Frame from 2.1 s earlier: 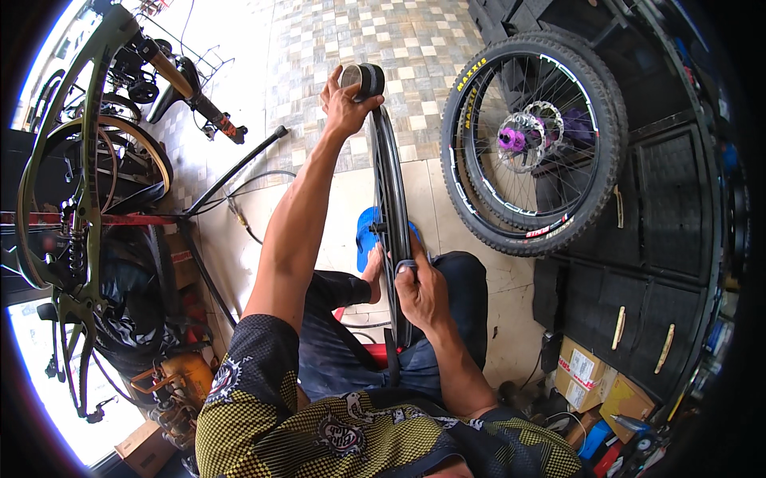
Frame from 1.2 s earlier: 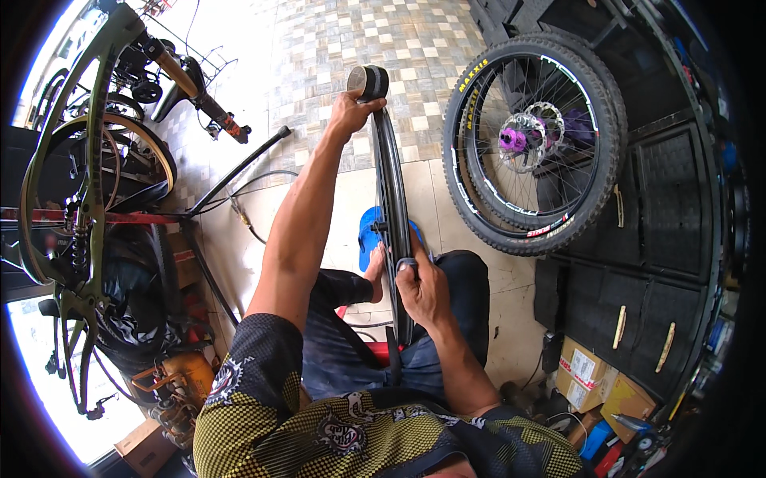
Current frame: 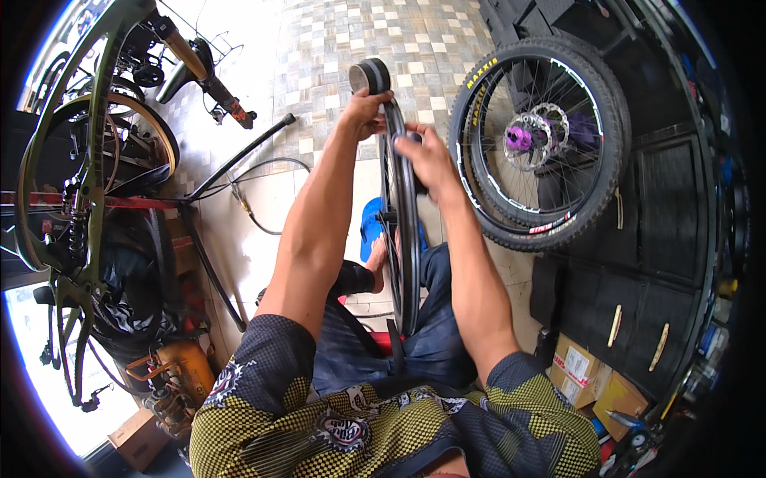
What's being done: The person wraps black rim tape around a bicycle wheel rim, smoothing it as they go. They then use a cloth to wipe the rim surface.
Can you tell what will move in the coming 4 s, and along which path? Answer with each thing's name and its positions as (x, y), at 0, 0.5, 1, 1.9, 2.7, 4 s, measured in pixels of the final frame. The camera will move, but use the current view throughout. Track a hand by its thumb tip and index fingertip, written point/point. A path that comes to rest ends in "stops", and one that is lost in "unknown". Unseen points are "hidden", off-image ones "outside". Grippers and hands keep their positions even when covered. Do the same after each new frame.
roll of black rim tape: (370, 76) (365, 77) (367, 77) (370, 77) (377, 169) (389, 96)
black bicycle wheel without tire: (401, 217) (396, 217) (399, 218) (401, 222) (406, 236) (399, 224)
purple-gray cloth: (413, 143) (415, 276) (428, 204) (424, 288) (424, 275) (412, 247)
left hand: (393, 93)/(385, 96) (388, 94)/(375, 93) (394, 93)/(380, 92) (395, 94)/(382, 91) (408, 189)/(404, 173) (409, 96)/(400, 93)
right hand: (396, 143)/(402, 131) (405, 277)/(427, 237) (386, 151)/(415, 115) (405, 292)/(430, 263) (409, 278)/(420, 244) (407, 246)/(411, 212)

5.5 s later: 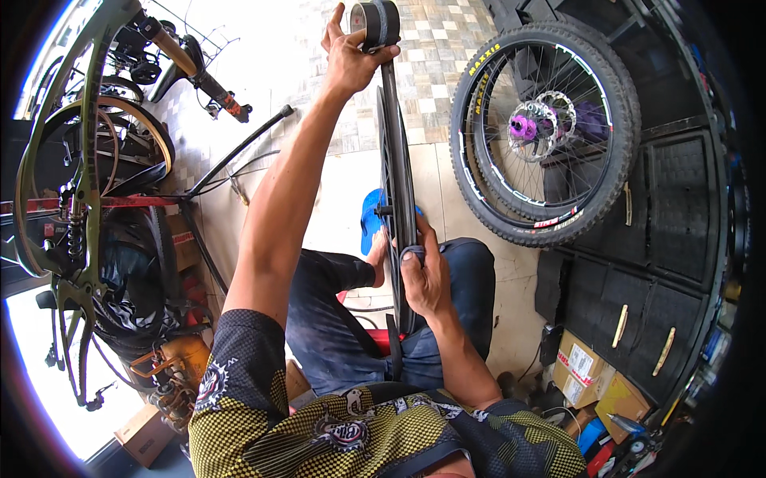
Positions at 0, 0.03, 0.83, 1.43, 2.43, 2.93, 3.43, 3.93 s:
roll of black rim tape: (375, 24) (375, 25) (382, 44) (378, 43) (377, 58) (374, 59) (370, 63) (357, 65)
purple-gray cloth: (413, 252) (413, 252) (414, 248) (413, 249) (414, 248) (426, 270) (430, 161) (407, 194)
left hand: (398, 56)/(385, 41) (398, 56)/(385, 41) (405, 70)/(392, 58) (400, 70)/(388, 58) (397, 83)/(385, 70) (397, 81)/(385, 80) (397, 81)/(385, 81) (383, 80)/(375, 82)
right hand: (408, 251)/(415, 212) (408, 250)/(415, 211) (411, 249)/(416, 210) (411, 251)/(416, 210) (410, 250)/(418, 208) (411, 263)/(425, 232) (396, 109)/(409, 92) (385, 154)/(400, 135)

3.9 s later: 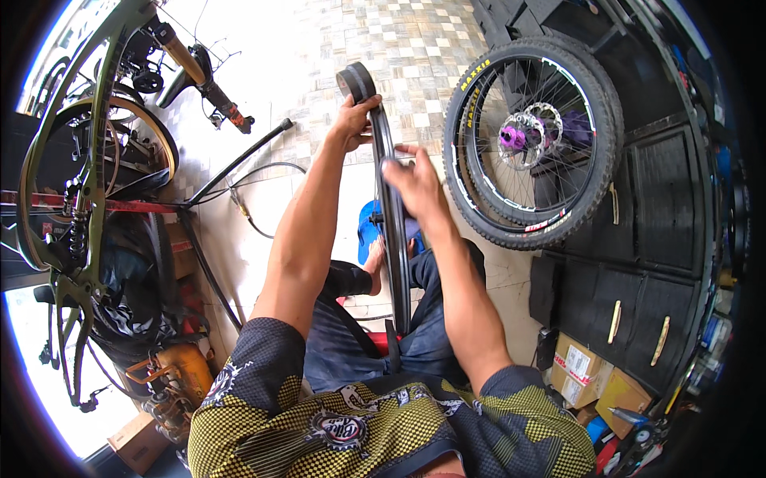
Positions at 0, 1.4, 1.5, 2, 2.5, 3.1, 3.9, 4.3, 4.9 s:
roll of black rim tape: (357, 84) (363, 82) (365, 81) (366, 163) (341, 215) (328, 229) (314, 78) (337, 63) (357, 41)
black bicycle wheel without tire: (393, 217) (396, 216) (397, 216) (396, 236) (374, 224) (369, 224) (378, 228) (381, 229) (383, 222)
purple-gray cloth: (405, 203) (435, 215) (437, 246) (412, 254) (395, 258) (385, 264) (393, 264) (395, 265) (400, 270)
left hand: (381, 98)/(373, 100) (389, 96)/(380, 100) (392, 95)/(380, 98) (399, 190)/(385, 160) (383, 230)/(362, 200) (367, 248)/(362, 225) (348, 101)/(344, 89) (348, 51)/(355, 48) (374, 67)/(357, 48)
right hand: (384, 166)/(397, 149) (441, 207)/(436, 200) (430, 245)/(431, 239) (403, 255)/(407, 247) (386, 259)/(399, 226) (378, 266)/(388, 225) (389, 267)/(396, 227) (391, 268)/(398, 227) (394, 268)/(403, 230)

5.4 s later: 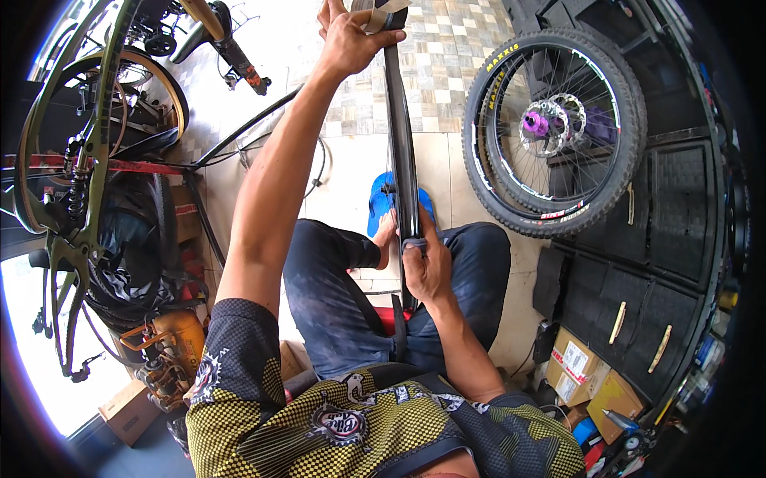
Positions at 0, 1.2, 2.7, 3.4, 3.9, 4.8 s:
roll of black rim tape: (382, 14) (385, 32) (380, 46) (370, 52) (365, 52) (382, 85)
black bicycle wheel without tire: (405, 189) (404, 182) (406, 187) (405, 187) (401, 197) (417, 206)
purple-gray cloth: (414, 245) (415, 242) (425, 247) (427, 199) (420, 161) (431, 254)
left hand: (401, 42)/(377, 24) (405, 58)/(381, 46) (404, 66)/(396, 68) (400, 69)/(396, 73) (395, 67)/(392, 72) (418, 112)/(411, 101)
right hand: (410, 242)/(418, 202) (412, 242)/(420, 200) (413, 245)/(429, 205) (412, 191)/(418, 184) (391, 92)/(399, 86) (420, 253)/(438, 225)

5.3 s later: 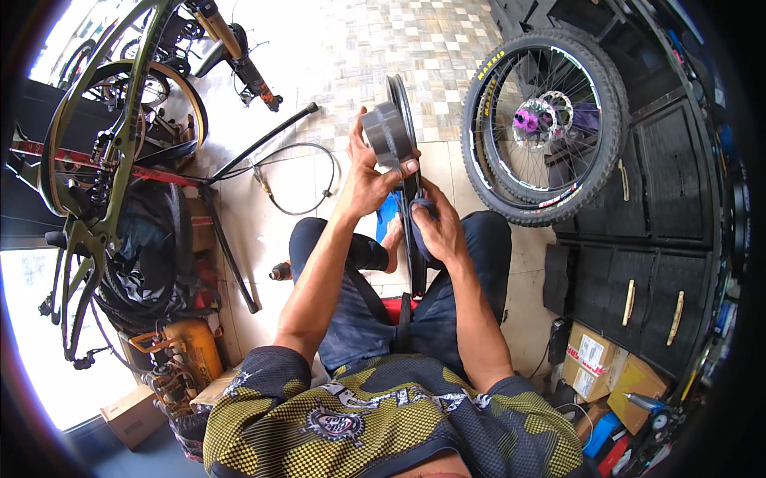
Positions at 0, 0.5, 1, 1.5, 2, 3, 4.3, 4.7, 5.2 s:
roll of black rim tape: (388, 135) (414, 85) (403, 36) (404, 46) (400, 53) (394, 63) (388, 70) (383, 71) (391, 101)
black bicycle wheel without tire: (410, 191) (415, 187) (414, 180) (414, 176) (415, 174) (413, 176) (415, 184) stops
purple-gray cloth: (423, 213) (424, 215) (426, 222) (426, 222) (427, 219) (426, 221) (435, 156) (436, 194) (433, 221)
left hand: (418, 164)/(411, 149) (431, 91)/(432, 85) (425, 68)/(419, 52) (424, 75)/(414, 63) (421, 80)/(409, 71) (415, 89)/(404, 78) (409, 89)/(407, 89) (407, 88)/(403, 87) (415, 125)/(411, 120)
right hand: (415, 205)/(418, 183) (420, 214)/(423, 196) (423, 219)/(423, 201) (422, 216)/(422, 203) (424, 213)/(416, 209) (419, 217)/(422, 202) (407, 103)/(430, 89) (417, 200)/(433, 179) (420, 220)/(435, 202)

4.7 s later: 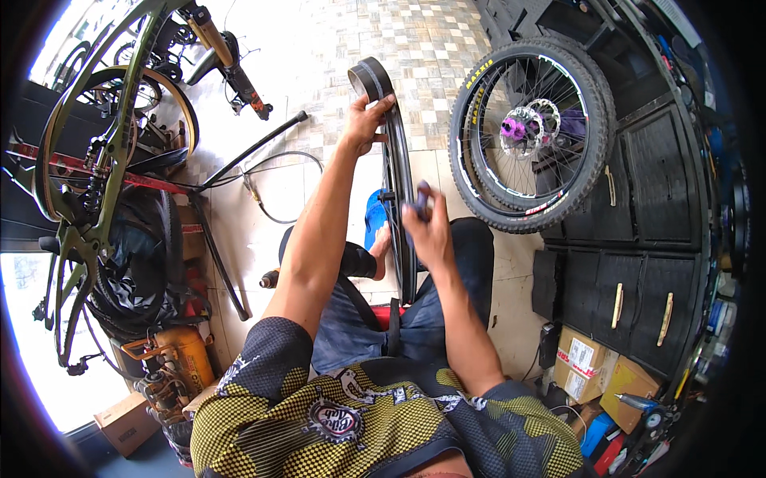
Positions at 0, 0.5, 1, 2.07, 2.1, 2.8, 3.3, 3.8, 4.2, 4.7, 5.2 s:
roll of black rim tape: (371, 81) (378, 112) (362, 168) (329, 191) (328, 191) (332, 184) (333, 130) (341, 81) (333, 41) (357, 51) (363, 62)
black bicycle wheel without tire: (400, 198) (401, 200) (388, 195) (373, 191) (373, 192) (370, 186) (377, 193) (382, 199) (382, 192) (384, 183) (385, 181)
purple-gray cloth: (423, 203) (419, 230) (404, 230) (383, 246) (382, 247) (383, 242) (389, 238) (393, 241) (396, 242) stops
left hand: (394, 98)/(391, 97) (402, 136)/(398, 131) (391, 190)/(390, 174) (365, 204)/(358, 186) (365, 206)/(357, 188) (345, 203)/(349, 191) (340, 127)/(340, 103) (331, 70)/(343, 63) (359, 68)/(353, 54) (377, 78)/(370, 66) (380, 84)/(373, 73)
right hand: (403, 209)/(420, 188) (407, 229)/(422, 211) (395, 229)/(404, 207) (373, 243)/(385, 214) (372, 244)/(384, 215) (372, 240)/(383, 215) (380, 236)/(390, 213) (387, 238)/(395, 214) (388, 239)/(398, 215) stops

